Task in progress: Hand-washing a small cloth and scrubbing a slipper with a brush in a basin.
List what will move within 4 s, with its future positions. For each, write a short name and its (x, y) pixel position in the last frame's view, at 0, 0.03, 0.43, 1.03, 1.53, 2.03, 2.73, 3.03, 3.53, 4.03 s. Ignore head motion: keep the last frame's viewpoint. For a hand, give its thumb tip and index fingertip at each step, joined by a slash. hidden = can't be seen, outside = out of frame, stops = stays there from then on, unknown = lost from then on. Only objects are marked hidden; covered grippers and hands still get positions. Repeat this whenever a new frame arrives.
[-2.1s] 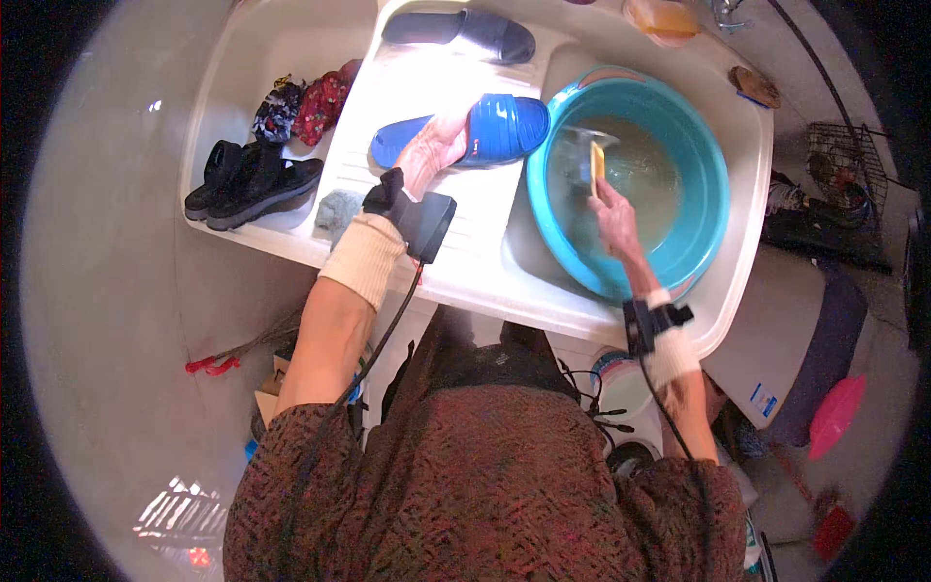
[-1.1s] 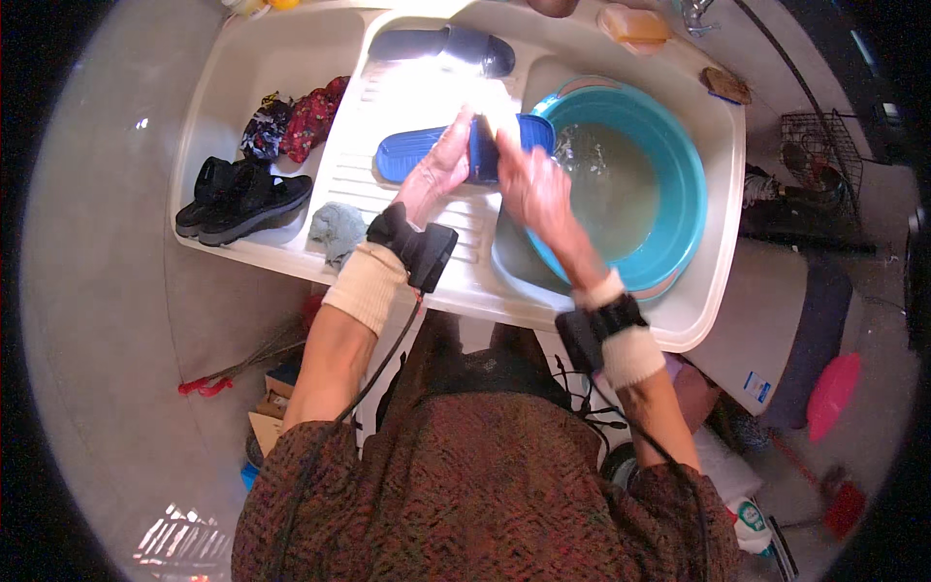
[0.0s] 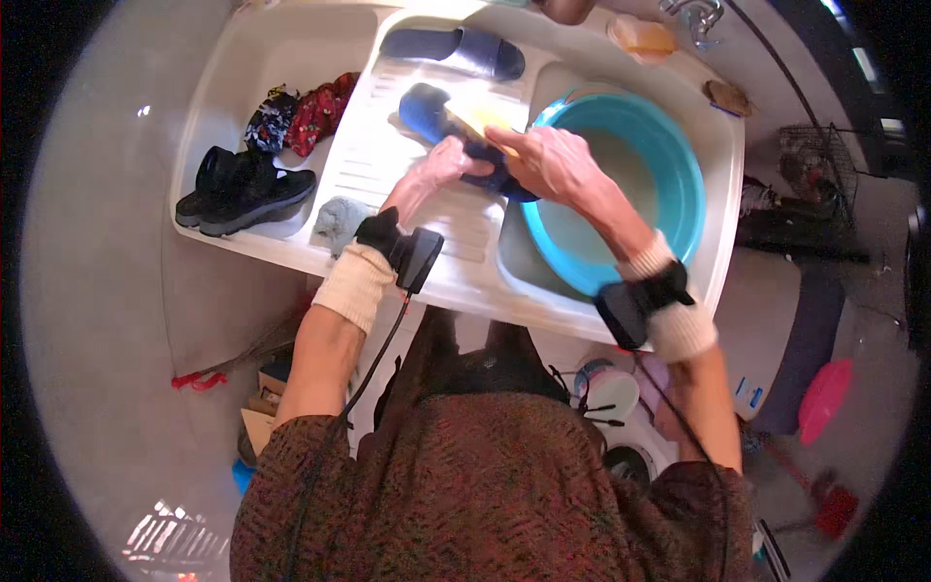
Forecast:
bright blue slipper: (468, 145) (475, 145) (477, 143) (466, 150) (475, 145) (474, 167) (468, 166) (474, 194) (454, 183) (463, 186)
wooden scrub brush: (480, 125) (470, 115) (466, 97) (607, 139) (554, 155) (479, 111) (624, 217) (579, 188) (490, 141) (508, 111)
left hand: (493, 168)/(499, 154) (495, 167)/(500, 154) (489, 177)/(498, 163) (484, 185)/(489, 169) (490, 155)/(495, 140) (473, 190)/(485, 175) (483, 171)/(480, 168) (504, 207)/(483, 192) (482, 184)/(469, 172) (498, 197)/(483, 194)
right hand: (520, 151)/(496, 129) (513, 145)/(488, 123) (517, 133)/(496, 110) (609, 165)/(609, 147) (580, 204)/(567, 173) (499, 139)/(488, 115) (631, 257)/(632, 224) (586, 223)/(585, 199) (517, 184)/(500, 161) (518, 141)/(504, 119)

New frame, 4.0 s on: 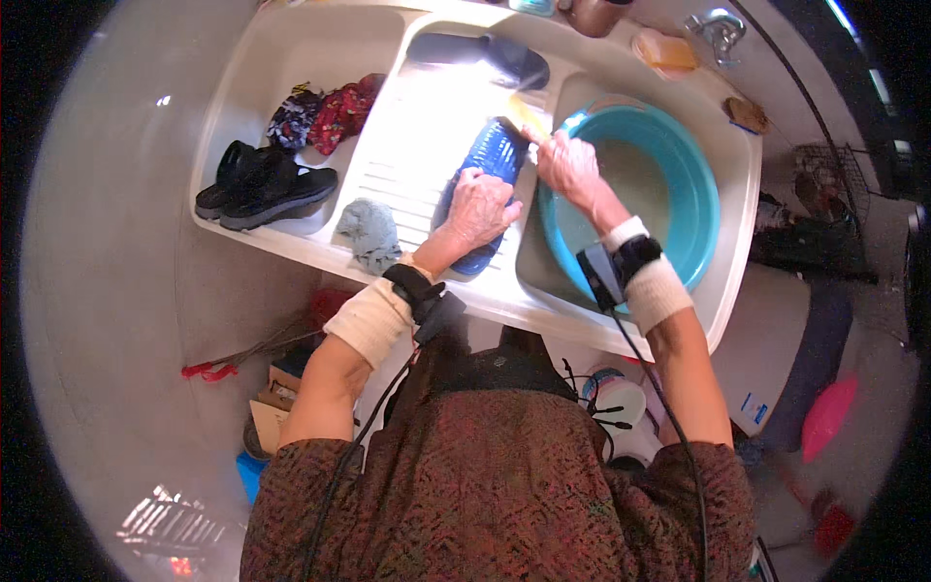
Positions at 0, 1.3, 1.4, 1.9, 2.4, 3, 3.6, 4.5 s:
bright blue slipper: (482, 194) (482, 194) (498, 192) (493, 190) (517, 139) (479, 144) (423, 149) (430, 155)
wooden scrub brush: (528, 121) (529, 130) (563, 103) (585, 172) (613, 139) (591, 154) (523, 202) (491, 223)
left hand: (516, 206)/(501, 202) (521, 203)/(510, 200) (534, 202)/(519, 193) (537, 172)/(515, 125) (545, 155)/(550, 89) (495, 192)/(550, 189) (433, 124)/(404, 92) (420, 143)/(395, 113)
right hand: (537, 151)/(523, 128) (552, 160)/(533, 136) (584, 138)/(573, 112) (584, 215)/(591, 187) (621, 189)/(625, 151) (598, 206)/(597, 174) (548, 244)/(536, 211) (502, 255)/(504, 226)

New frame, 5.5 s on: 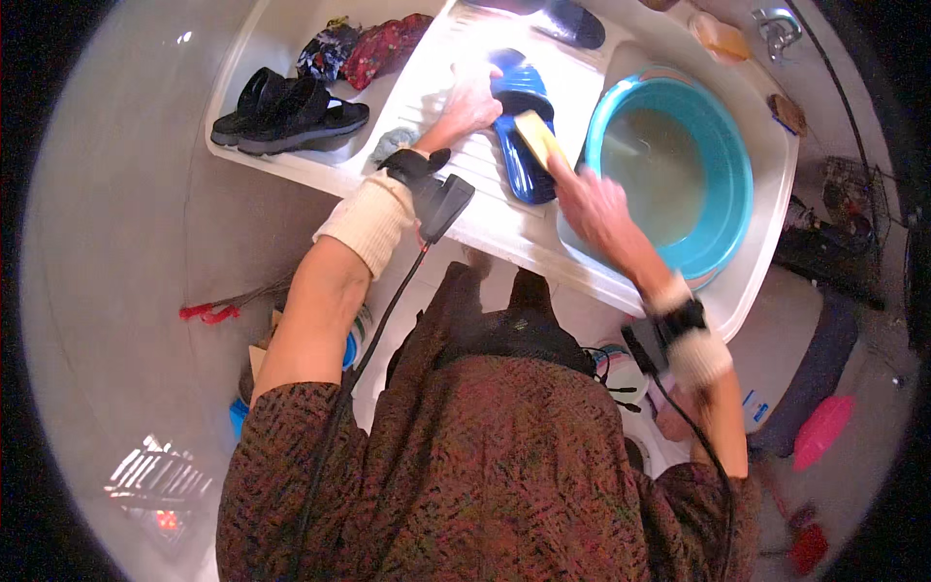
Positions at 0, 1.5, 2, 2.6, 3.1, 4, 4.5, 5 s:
wooden scrub brush: (540, 143) (533, 114) (542, 151) (523, 101) (517, 130) (572, 179) (553, 136) (546, 133)
left hand: (488, 103)/(496, 70) (518, 93)/(508, 76) (535, 213)/(542, 190) (541, 213)/(555, 194) (539, 214)/(548, 191) (537, 209)/(546, 192) stops
right hand: (565, 189)/(554, 160) (549, 151)/(543, 119) (569, 207)/(554, 169) (531, 138)/(512, 114) (559, 181)/(540, 152) (604, 220)/(586, 186) (586, 189)/(570, 159) (574, 182)/(554, 154)

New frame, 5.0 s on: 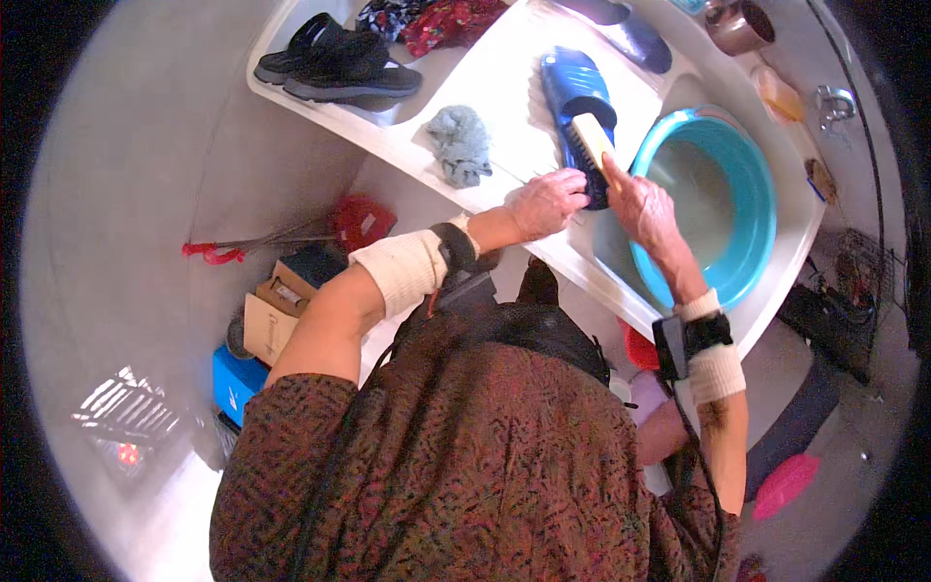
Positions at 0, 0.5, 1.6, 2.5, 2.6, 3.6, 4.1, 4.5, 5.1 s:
bright blue slipper: (580, 125) (570, 132) (571, 151) (574, 156) (574, 154) (551, 125) (572, 121) (581, 134) (557, 136)
wooden scrub brush: (594, 144) (601, 200) (705, 226) (610, 102) (608, 96) (676, 168) (686, 111) (705, 179) (588, 113)
left hand: (568, 210)/(580, 202) (560, 186)/(567, 174) (563, 131)/(603, 97) (603, 161)/(593, 133) (604, 161)/(594, 133) (537, 101)/(529, 103) (573, 111)/(587, 123) (596, 152)/(597, 151) (558, 137)/(562, 140)
right hand: (610, 196)/(597, 165) (623, 242)/(612, 205) (687, 251)/(695, 231) (643, 146)/(624, 125) (637, 139)/(615, 113) (664, 215)/(674, 188) (678, 154)/(680, 117) (688, 216)/(695, 193) (597, 166)/(594, 132)

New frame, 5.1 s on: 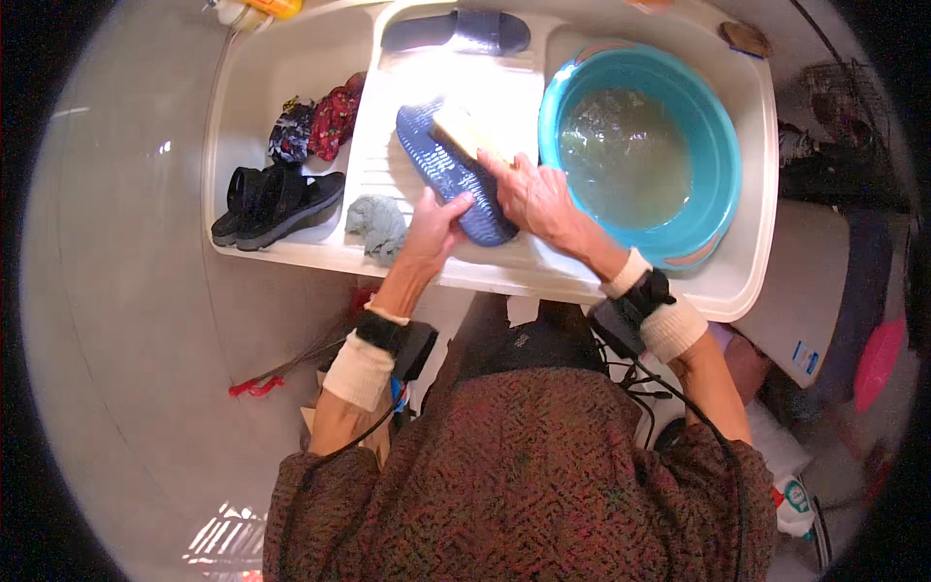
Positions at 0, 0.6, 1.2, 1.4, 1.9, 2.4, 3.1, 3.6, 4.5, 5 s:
bright blue slipper: (454, 173) (498, 148) (492, 135) (510, 125) (510, 122) (501, 127) (497, 126) (511, 118) (518, 110) (508, 112)
wooden scrub brush: (468, 137) (545, 86) (537, 122) (554, 80) (532, 61) (517, 60) (562, 137) (583, 114) (615, 206) (618, 120)
left hand: (452, 176)/(464, 172) (488, 164)/(495, 138) (476, 138)/(466, 129) (483, 128)/(475, 118) (486, 134)/(476, 125) (494, 127)/(486, 128) (475, 131)/(467, 127) (504, 133)/(495, 124) (506, 137)/(513, 128) (478, 124)/(492, 122)
right hand: (504, 179)/(483, 150) (559, 126)/(546, 103) (563, 151)/(552, 131) (571, 110)/(568, 95) (541, 84)/(539, 72) (537, 78)/(536, 70) (595, 183)/(579, 147) (599, 170)/(593, 127) (659, 242)/(627, 214) (629, 171)/(626, 135)

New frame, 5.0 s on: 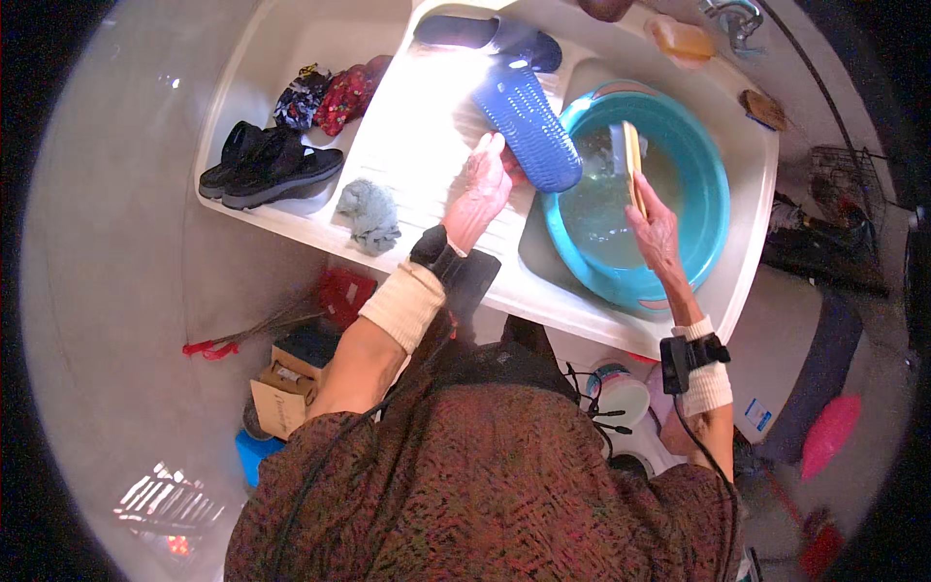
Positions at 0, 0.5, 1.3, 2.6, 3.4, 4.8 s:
bright blue slipper: (527, 127) (508, 109) (503, 110) (553, 132) (610, 199) (508, 141)
wooden scrub brush: (630, 159) (530, 152) (494, 158) (638, 189) (658, 201) (604, 128)
left hand: (494, 130)/(508, 132) (487, 125)/(522, 123) (474, 173)/(481, 172) (478, 159)/(486, 132) (589, 223)/(585, 179) (488, 150)/(478, 127)
right hand: (628, 209)/(633, 175) (564, 209)/(541, 169) (534, 200)/(508, 169) (634, 227)/(643, 203) (655, 228)/(658, 206) (627, 187)/(612, 150)

